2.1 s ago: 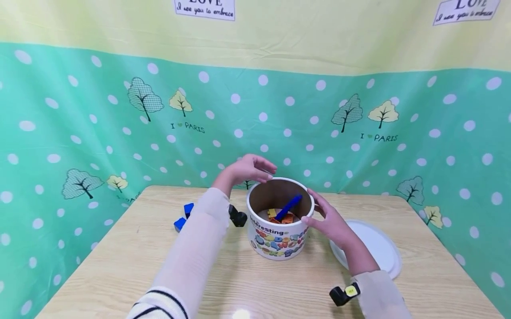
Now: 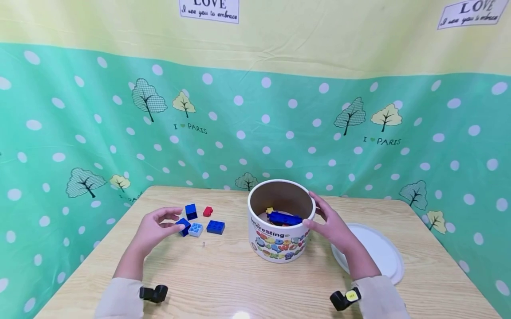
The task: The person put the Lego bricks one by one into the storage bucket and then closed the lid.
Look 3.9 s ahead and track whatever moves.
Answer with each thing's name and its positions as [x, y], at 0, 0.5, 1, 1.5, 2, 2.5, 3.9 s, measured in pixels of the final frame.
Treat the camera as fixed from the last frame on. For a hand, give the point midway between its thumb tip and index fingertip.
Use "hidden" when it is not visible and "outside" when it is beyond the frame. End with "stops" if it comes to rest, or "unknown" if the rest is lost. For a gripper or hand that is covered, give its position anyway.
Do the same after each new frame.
dark blue square Lego brick: [184, 227] [184, 227] [184, 227] [185, 228] [185, 227] [183, 228] [216, 212]
left hand: [178, 219] [172, 223] [177, 227] [179, 228] [183, 227] [180, 227] [213, 213]

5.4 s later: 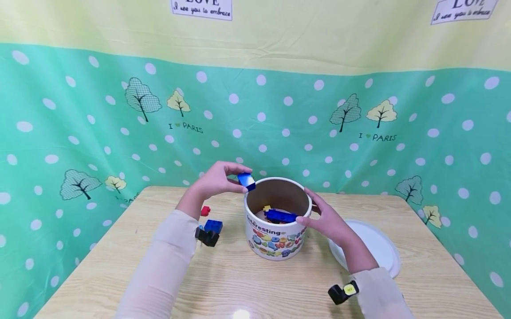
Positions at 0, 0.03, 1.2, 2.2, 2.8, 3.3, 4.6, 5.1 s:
dark blue square Lego brick: [247, 182] [248, 181] [278, 179] [278, 209] stops
left hand: [246, 182] [247, 182] [279, 179] [259, 173] [234, 181] [217, 187] [189, 224] [191, 233]

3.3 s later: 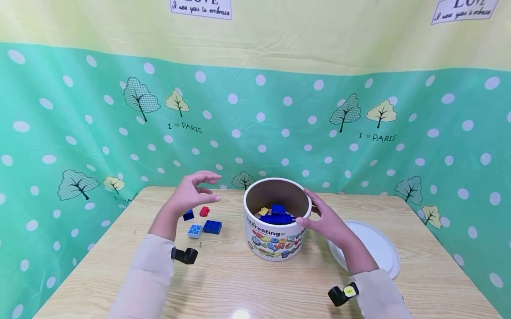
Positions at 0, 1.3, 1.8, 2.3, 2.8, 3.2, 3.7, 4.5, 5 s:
light blue square Lego brick: [195, 230] [195, 230] [195, 230] [195, 232] [194, 228] [197, 223] [205, 218] [220, 215] [235, 204]
left hand: [216, 188] [189, 225] [190, 233] [191, 234] [191, 230] [194, 226] [200, 222] [216, 218] [232, 207]

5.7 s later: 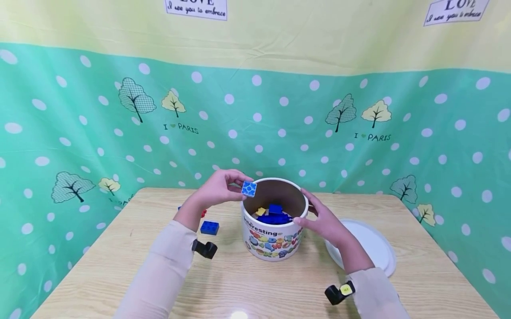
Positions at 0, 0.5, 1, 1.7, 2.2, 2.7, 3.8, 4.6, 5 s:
light blue square Lego brick: [249, 189] [261, 181] [270, 178] [276, 177] [280, 186] [286, 210] stops
left hand: [246, 191] [257, 184] [266, 181] [272, 178] [274, 179] [265, 177] [229, 195] [194, 204] [180, 205]

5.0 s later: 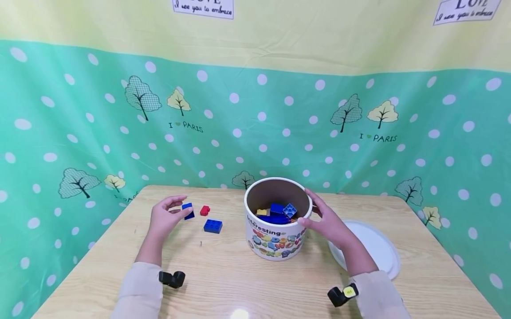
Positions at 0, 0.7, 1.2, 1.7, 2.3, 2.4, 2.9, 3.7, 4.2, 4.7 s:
dark blue square Lego brick: [188, 211] [188, 211] [188, 211] [189, 212] [192, 213] [193, 214] [203, 213] [216, 207] [225, 203] [235, 197]
left hand: [184, 203] [179, 211] [181, 210] [183, 214] [185, 215] [187, 215] [197, 216] [211, 209] [219, 205] [229, 198]

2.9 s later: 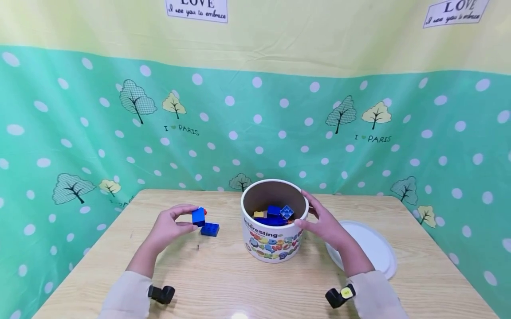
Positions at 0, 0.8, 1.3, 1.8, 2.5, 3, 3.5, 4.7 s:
dark blue square Lego brick: [199, 216] [212, 209] [221, 205] [231, 199] [249, 194] [262, 186] [276, 179] [272, 213]
left hand: [193, 219] [208, 212] [216, 208] [226, 201] [245, 195] [258, 187] [272, 179] [272, 175]

